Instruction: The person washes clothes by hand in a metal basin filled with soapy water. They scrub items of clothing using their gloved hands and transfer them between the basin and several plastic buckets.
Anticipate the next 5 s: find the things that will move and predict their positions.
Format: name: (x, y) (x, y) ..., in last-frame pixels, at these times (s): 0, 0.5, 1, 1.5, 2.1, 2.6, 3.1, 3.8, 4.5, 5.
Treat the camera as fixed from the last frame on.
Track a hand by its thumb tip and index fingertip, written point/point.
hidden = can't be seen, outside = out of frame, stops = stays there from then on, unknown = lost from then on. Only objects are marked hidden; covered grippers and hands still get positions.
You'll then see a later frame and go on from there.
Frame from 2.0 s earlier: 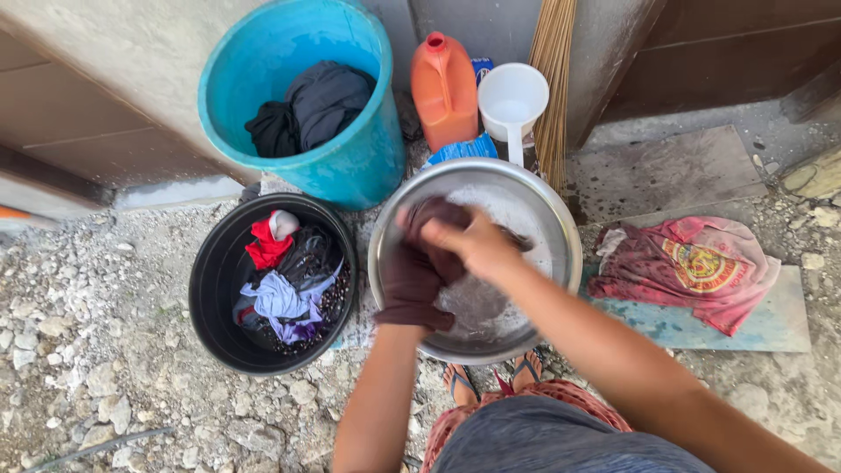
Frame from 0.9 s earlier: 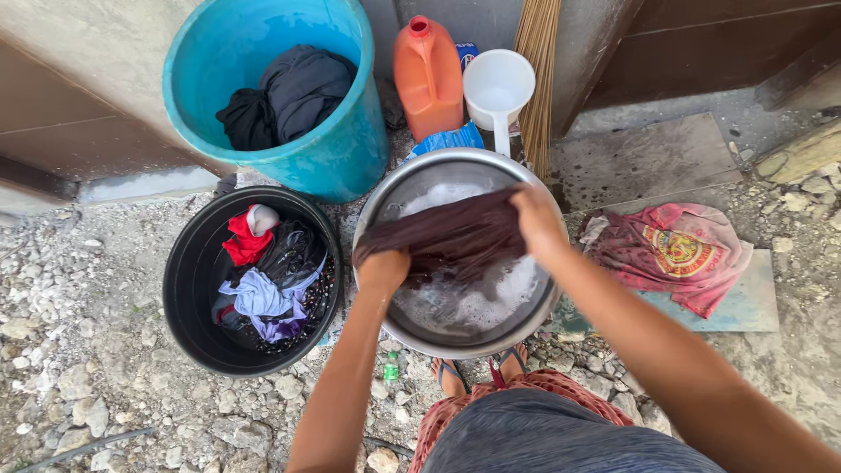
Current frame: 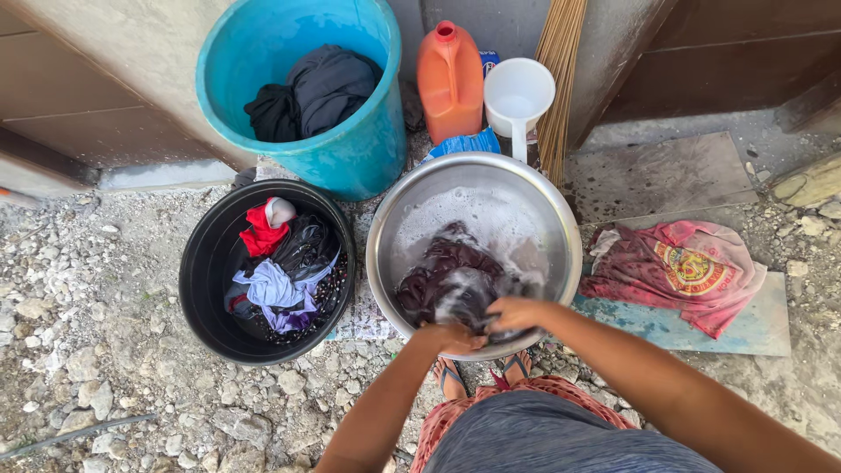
maroon garment: (449, 282) (472, 270) (446, 214) (446, 263) (458, 254) (465, 246) (456, 228) (457, 242) (437, 231) (431, 252)
left hand: (482, 339)/(469, 331) (433, 254)/(438, 228) (459, 264)/(433, 215) (490, 274)/(494, 235) (415, 228)/(438, 224) (483, 226)/(474, 222) (435, 204)/(455, 201) (428, 212)/(462, 221) (387, 206)/(432, 210) (371, 226)/(390, 229)
right hand: (495, 324)/(485, 310) (487, 240)/(492, 215) (468, 169)/(456, 168) (505, 237)/(489, 241) (474, 220)/(452, 229) (486, 211)/(454, 228) (440, 216)/(448, 205) (464, 206)/(463, 207) (467, 228)/(457, 204) (484, 240)/(448, 218)

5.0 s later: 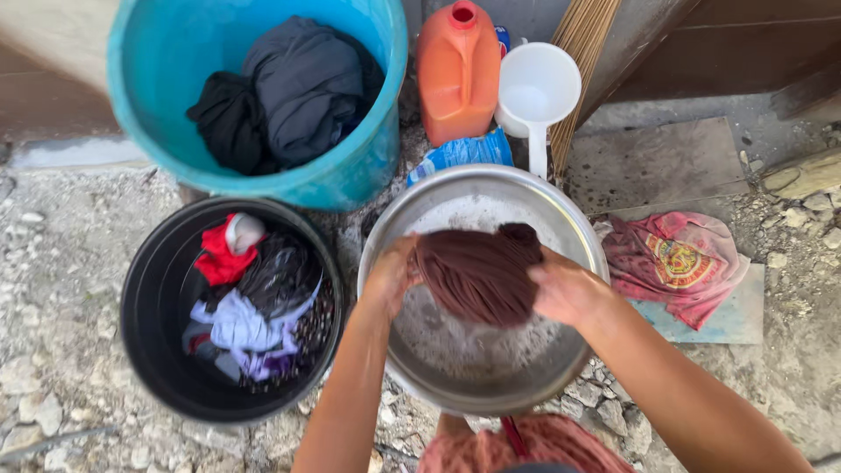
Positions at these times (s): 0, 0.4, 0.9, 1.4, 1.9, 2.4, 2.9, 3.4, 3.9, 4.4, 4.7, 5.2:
maroon garment: (478, 273) (600, 376) (700, 369) (698, 349) (383, 93) (380, 69) stops
black garment: (280, 273) (280, 273) (280, 273) (280, 273) (280, 273) (280, 273) (323, 242) (520, 249) (517, 258) (510, 271) (525, 268) (509, 308)
light blue garment: (240, 322) (240, 322) (240, 322) (240, 322) (240, 322) (240, 322) (301, 278) (437, 248) (482, 256) (482, 256) (482, 256) hidden
lavender and purple garment: (267, 361) (267, 361) (267, 361) (267, 361) (267, 361) (267, 361) (267, 361) (267, 361) (304, 258) (322, 251) (325, 227) (467, 187)
black polka-dot garment: (314, 328) (314, 328) (314, 328) (314, 328) (314, 328) (314, 328) (314, 328) (314, 328) (314, 328) (314, 328) (272, 235) (478, 226)
left hand: (413, 233)/(430, 239) (414, 241)/(427, 243) (410, 219)/(424, 222) (406, 215)/(421, 217) (438, 252)/(451, 255) (369, 260)/(351, 246) (371, 255)/(349, 246) (533, 270)/(514, 240) (343, 269)/(306, 249) (353, 276)/(330, 264) (361, 244)/(343, 227) (503, 228)/(499, 203)
right hand: (537, 273)/(499, 242) (575, 284)/(528, 255) (596, 275)/(554, 255) (597, 252)/(556, 241) (453, 109)/(411, 110) (512, 270)/(513, 277) (538, 299)/(533, 302) (563, 220)/(532, 227) (527, 272)/(527, 240) (508, 323)/(510, 291) (519, 304)/(525, 272) (544, 205)/(506, 207)

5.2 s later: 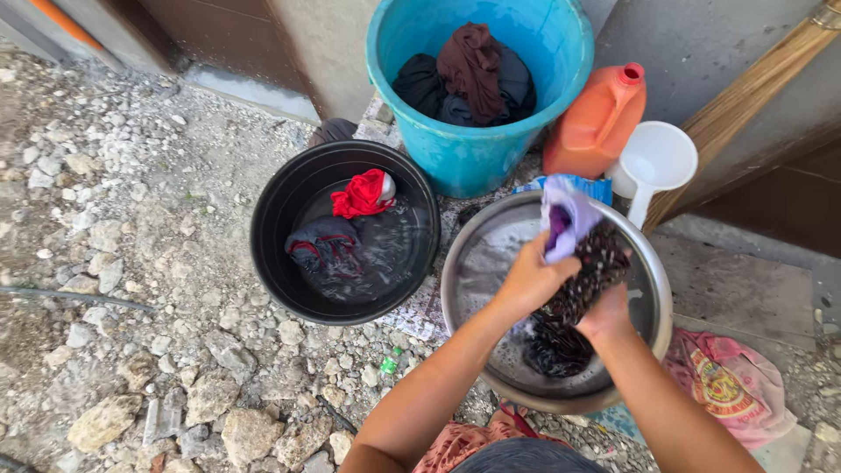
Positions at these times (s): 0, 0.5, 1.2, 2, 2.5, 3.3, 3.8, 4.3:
lavender and purple garment: (565, 221) (508, 270) (475, 269) (475, 269) (475, 269) hidden hidden hidden
black polka-dot garment: (587, 273) (552, 279) (524, 259) (524, 264) (526, 270) (561, 298) (578, 246) (573, 230)
red and white garment: (363, 193) (363, 193) (363, 193) (358, 189) (363, 211) (535, 251) (553, 264) (550, 261)
gray garment with red trim: (323, 246) (323, 246) (323, 246) (319, 216) (322, 241) (507, 291) (518, 278) (512, 262)
left hand: (574, 264)/(570, 235) (487, 266)/(480, 263) (384, 194)/(336, 180) (358, 208)/(358, 217) (367, 226)/(332, 217) (521, 238)/(503, 229) (509, 307)/(518, 263) (512, 301)/(506, 260)
right hand: (614, 245)/(570, 239) (595, 245)/(577, 247) (548, 274)/(563, 262) (547, 290)/(557, 277) (549, 303)/(557, 289) (538, 307)/(567, 276) (539, 295)/(542, 255) (543, 291)/(541, 252)

